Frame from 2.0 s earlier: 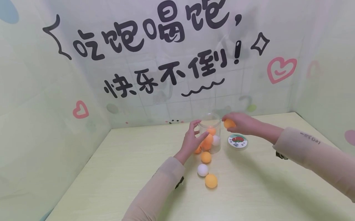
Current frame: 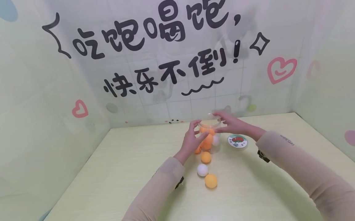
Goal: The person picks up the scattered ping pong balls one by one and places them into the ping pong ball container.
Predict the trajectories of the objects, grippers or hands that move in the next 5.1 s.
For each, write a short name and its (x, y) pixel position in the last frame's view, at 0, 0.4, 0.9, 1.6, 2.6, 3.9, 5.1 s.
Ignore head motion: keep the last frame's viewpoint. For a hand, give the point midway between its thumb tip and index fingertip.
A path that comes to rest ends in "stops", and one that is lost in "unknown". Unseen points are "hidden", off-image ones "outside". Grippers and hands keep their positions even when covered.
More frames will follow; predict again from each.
orange ping pong ball: (197, 150) (197, 150) (197, 150) (197, 150) (197, 149) (191, 133) (202, 113)
left hand: (200, 126) (199, 126) (200, 125) (194, 136) (194, 149) (188, 132) (199, 111)

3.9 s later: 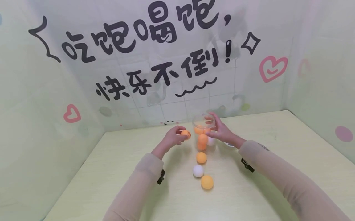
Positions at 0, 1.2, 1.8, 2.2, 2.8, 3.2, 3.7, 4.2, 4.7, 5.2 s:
orange ping pong ball: (186, 134) (195, 113) (210, 131) stops
white ping pong ball: (198, 171) (198, 171) (198, 171) (198, 171) (198, 171) (199, 172) (197, 171) (194, 171) (189, 163) (184, 151)
left hand: (182, 133) (192, 112) (193, 113) (192, 123) (196, 154) (196, 169) (194, 174) (192, 175) (187, 165) (182, 151)

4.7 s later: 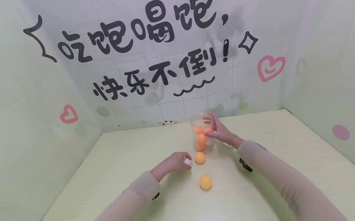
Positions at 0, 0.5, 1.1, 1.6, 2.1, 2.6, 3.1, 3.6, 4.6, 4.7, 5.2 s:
white ping pong ball: (187, 162) (183, 150) (183, 134) (186, 120) (192, 113) (200, 128) stops
yellow-orange ping pong ball: (206, 182) (206, 182) (206, 182) (206, 182) (206, 182) (206, 182) (206, 182) (206, 182) (205, 182) (205, 181) (197, 171)
left hand: (186, 164) (181, 150) (182, 134) (184, 119) (189, 112) (192, 113) (196, 126) (205, 158) (203, 185) (202, 184) (196, 173)

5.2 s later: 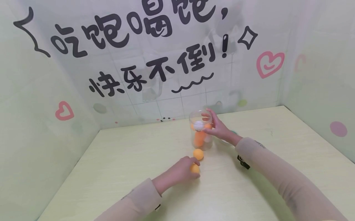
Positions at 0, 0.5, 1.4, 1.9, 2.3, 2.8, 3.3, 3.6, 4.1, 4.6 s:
yellow-orange ping pong ball: (195, 169) (185, 152) (178, 128) (180, 115) (187, 111) (202, 118) stops
left hand: (194, 171) (184, 153) (176, 123) (177, 111) (185, 109) (190, 109) (186, 112) (182, 122) (190, 144) (197, 154)

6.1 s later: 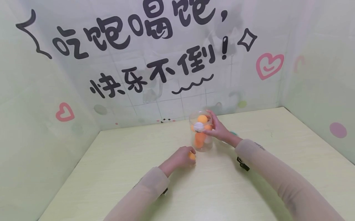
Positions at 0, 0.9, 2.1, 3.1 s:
yellow-orange ping pong ball: (192, 156) (185, 144) (182, 116) (196, 117)
left hand: (190, 159) (184, 143) (181, 113) (191, 112)

